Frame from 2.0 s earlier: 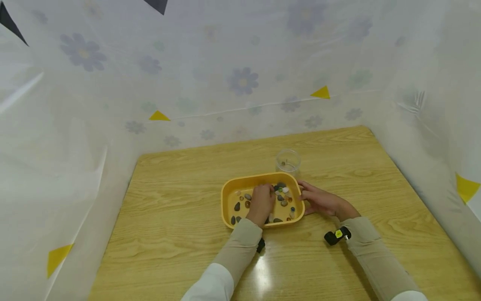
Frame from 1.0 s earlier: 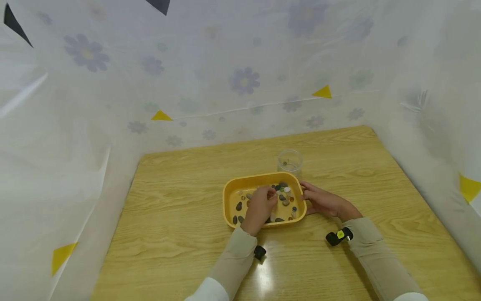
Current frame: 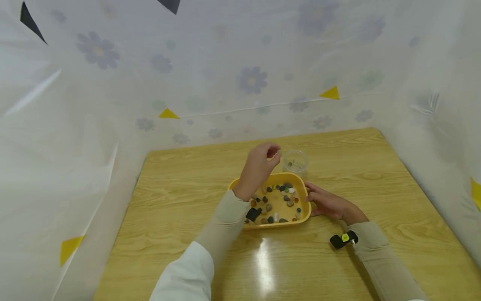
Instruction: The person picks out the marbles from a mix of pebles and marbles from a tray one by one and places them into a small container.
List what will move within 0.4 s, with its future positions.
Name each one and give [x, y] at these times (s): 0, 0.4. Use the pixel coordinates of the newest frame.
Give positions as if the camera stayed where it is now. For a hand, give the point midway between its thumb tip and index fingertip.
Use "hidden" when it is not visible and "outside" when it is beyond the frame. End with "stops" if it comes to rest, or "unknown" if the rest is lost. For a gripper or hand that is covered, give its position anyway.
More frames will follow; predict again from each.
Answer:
yellow-green glass marble: [280, 153] [289, 150]

